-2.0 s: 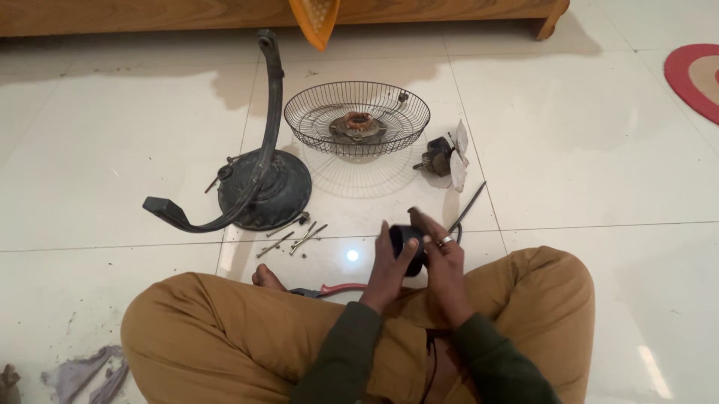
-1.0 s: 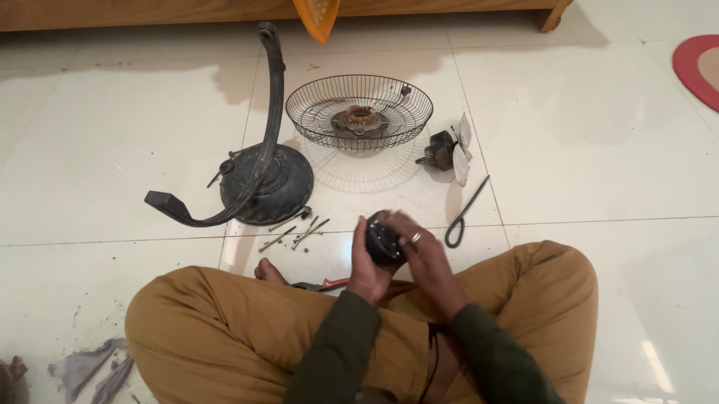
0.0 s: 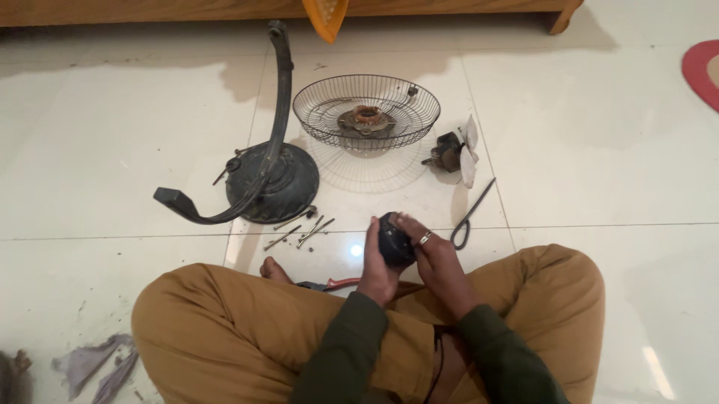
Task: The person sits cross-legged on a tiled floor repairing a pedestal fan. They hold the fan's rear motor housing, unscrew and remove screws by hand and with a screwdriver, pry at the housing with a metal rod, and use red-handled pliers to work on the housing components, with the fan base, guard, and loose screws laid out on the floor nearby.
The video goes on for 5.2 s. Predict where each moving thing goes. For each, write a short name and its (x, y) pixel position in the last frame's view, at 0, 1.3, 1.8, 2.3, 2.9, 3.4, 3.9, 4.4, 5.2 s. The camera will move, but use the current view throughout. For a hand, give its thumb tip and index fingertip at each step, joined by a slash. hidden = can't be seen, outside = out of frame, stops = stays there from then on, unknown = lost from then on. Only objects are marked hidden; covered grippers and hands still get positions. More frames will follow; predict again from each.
small brown sandpaper piece: (395, 220) (390, 248) (398, 239) (405, 232) (404, 237) (402, 229) (396, 227) (409, 215) (410, 213)
right hand: (416, 246)/(397, 222) (426, 259)/(397, 241) (428, 257)/(404, 237) (426, 262)/(405, 224) (427, 264)/(405, 231) (430, 259)/(404, 225) (427, 258)/(401, 227) (441, 246)/(412, 214) (441, 245)/(415, 209)

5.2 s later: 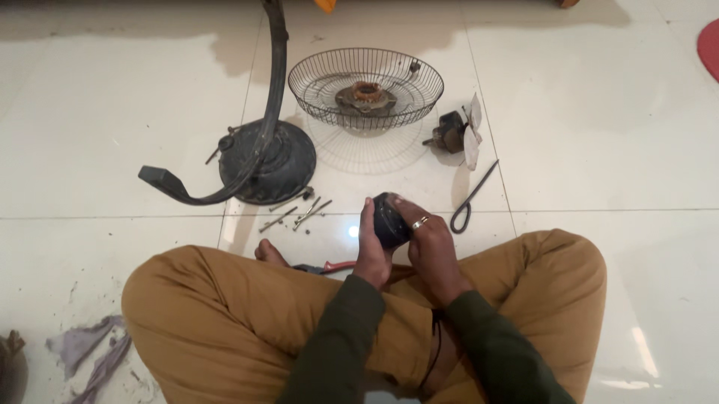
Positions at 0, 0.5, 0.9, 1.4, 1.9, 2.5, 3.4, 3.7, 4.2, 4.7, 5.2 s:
black round motor housing: (391, 220) (384, 215) (377, 215) (380, 210) (388, 207) (391, 201) (385, 206) (382, 206) (385, 199) (379, 197) (349, 191)
small brown sandpaper piece: (393, 202) (391, 199) (374, 215) (380, 201) (387, 192) (381, 196) (437, 188) (434, 188) (432, 195) (412, 205) (391, 215)
left hand: (364, 206)/(390, 204) (355, 199)/(384, 197) (349, 196)/(384, 200) (351, 192)/(384, 191) (361, 187)/(393, 187) (358, 182)/(396, 180) (346, 180)/(398, 165) (347, 183)/(394, 166) (345, 181)/(383, 165) (337, 175)/(385, 158) (308, 184)/(331, 163)
right hand: (420, 230)/(397, 199) (413, 214)/(389, 195) (401, 226)/(377, 215) (411, 215)/(383, 200) (416, 214)/(389, 196) (415, 212)/(386, 197) (441, 191)/(435, 178) (437, 188)/(430, 175) (445, 189)/(437, 183) (383, 237)/(386, 196) (406, 191)/(406, 186)

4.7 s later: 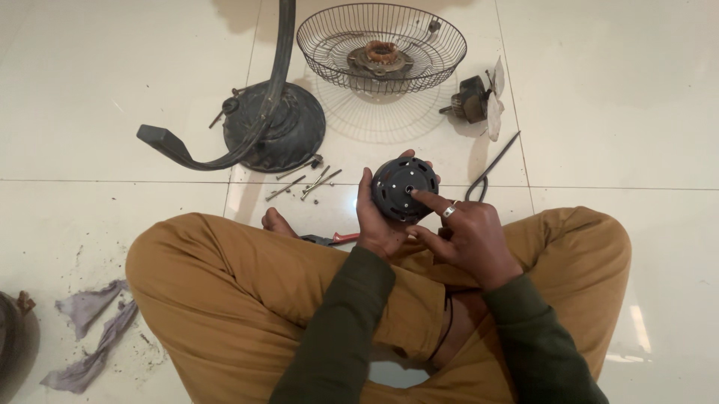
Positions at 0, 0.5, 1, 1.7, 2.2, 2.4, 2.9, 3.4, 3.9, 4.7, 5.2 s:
black round motor housing: (404, 190) (373, 182) (321, 173) (233, 143) (269, 147) (280, 148) (394, 176) (404, 180) (402, 180) (417, 171) (434, 171)
small brown sandpaper piece: (434, 197) (412, 208) stops
long metal screw: (317, 182) (317, 182) (317, 182) (317, 182) (354, 176) (372, 173) (432, 163) (443, 171) (434, 174) (449, 186) (416, 172)
left hand: (365, 168)/(412, 152) (335, 174)/(357, 153) (281, 168)/(301, 156) (174, 130)/(208, 95) (209, 133)/(253, 104) (226, 140)/(269, 111) (356, 152)/(400, 149) (370, 158)/(407, 156) (376, 155)/(399, 147) (450, 196)/(387, 135) (471, 203)/(379, 125)
right hand: (410, 230)/(415, 192) (430, 185)/(430, 180) (450, 176)/(463, 166) (338, 184)/(333, 178) (318, 180)/(308, 182) (341, 166)/(335, 163) (455, 164)/(457, 154) (454, 173)/(452, 162) (446, 171)/(447, 179) (463, 178)/(459, 195) (449, 184)/(438, 187)

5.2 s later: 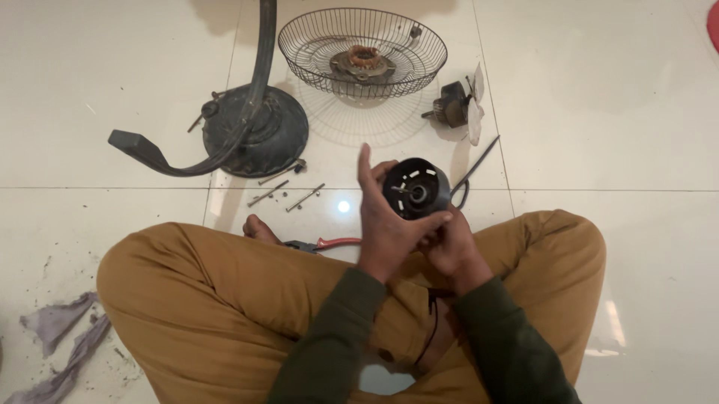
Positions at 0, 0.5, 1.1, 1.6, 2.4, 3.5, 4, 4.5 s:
black round motor housing: (417, 190) (409, 197) (409, 203) (405, 203) (404, 207) (380, 206) (379, 209) (383, 212)
long metal screw: (401, 189) (391, 193) hidden hidden hidden (403, 204) (403, 209) (400, 217)
left hand: (452, 219)/(365, 147) (442, 223)/(364, 146) (438, 230)/(373, 156) (432, 231)/(374, 159) (429, 236)/(376, 168) (371, 193)/(356, 182) (373, 196)/(356, 178) (384, 198)/(363, 183)
right hand: (433, 198)/(422, 201) (420, 211)/(413, 212) (417, 203)/(398, 203) (413, 203)/(397, 203) (411, 202)/(396, 205) (408, 198)/(415, 217) (412, 198)/(416, 218) (413, 202)/(410, 227)

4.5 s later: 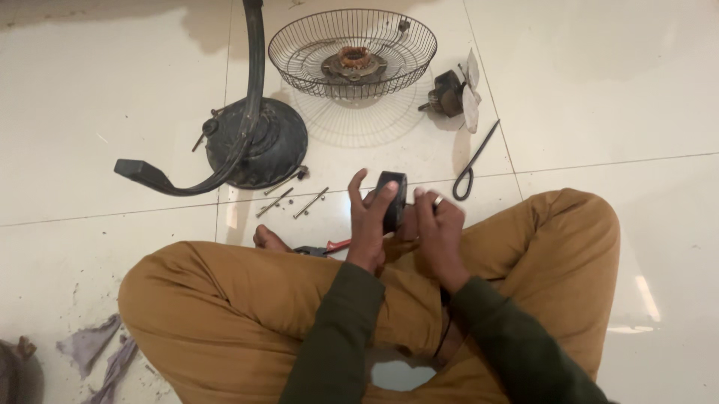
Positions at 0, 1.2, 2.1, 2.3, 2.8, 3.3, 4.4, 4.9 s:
long metal screw: (409, 204) (417, 192) (415, 194) (415, 190) (407, 188) (403, 197) hidden (410, 189)
left hand: (391, 186)/(367, 173) (381, 184)/(362, 177) (388, 184)/(369, 173) (389, 184)/(368, 173) (379, 179)/(371, 184) (381, 179)/(380, 176) (394, 184)/(350, 173) (376, 182)/(334, 188)
right hand: (421, 187)/(421, 214) (424, 175)/(428, 206) (425, 173)/(427, 201) (418, 175)/(428, 200) (420, 185)/(412, 180) (413, 184)/(422, 200) (415, 183)/(414, 209) (420, 178)/(423, 207)

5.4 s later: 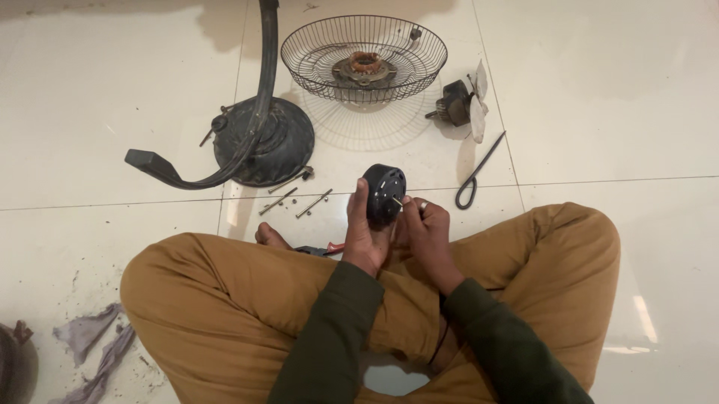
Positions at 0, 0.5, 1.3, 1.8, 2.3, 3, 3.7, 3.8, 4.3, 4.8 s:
black round motor housing: (384, 195) (385, 195) (405, 191) (402, 192) (399, 193) (395, 196) stops
long metal screw: (398, 202) (416, 192) (420, 198) (420, 196) (416, 202) (409, 198) (415, 190) (407, 198) stops
left hand: (361, 186)/(362, 188) (374, 183)/(388, 183) (402, 194)/(381, 181) (399, 190)/(388, 183) (398, 190)/(388, 184) (389, 183)/(386, 181) (387, 186)/(362, 185) (384, 184)/(361, 186) (388, 186)/(366, 191) (388, 185)/(371, 191)
right hand: (409, 195)/(411, 221) (429, 181)/(433, 204) (428, 187)/(425, 209) (425, 184)/(427, 208) (429, 185)/(424, 216) (416, 192)/(419, 204) (426, 184)/(426, 210) (419, 188)/(421, 213) stops

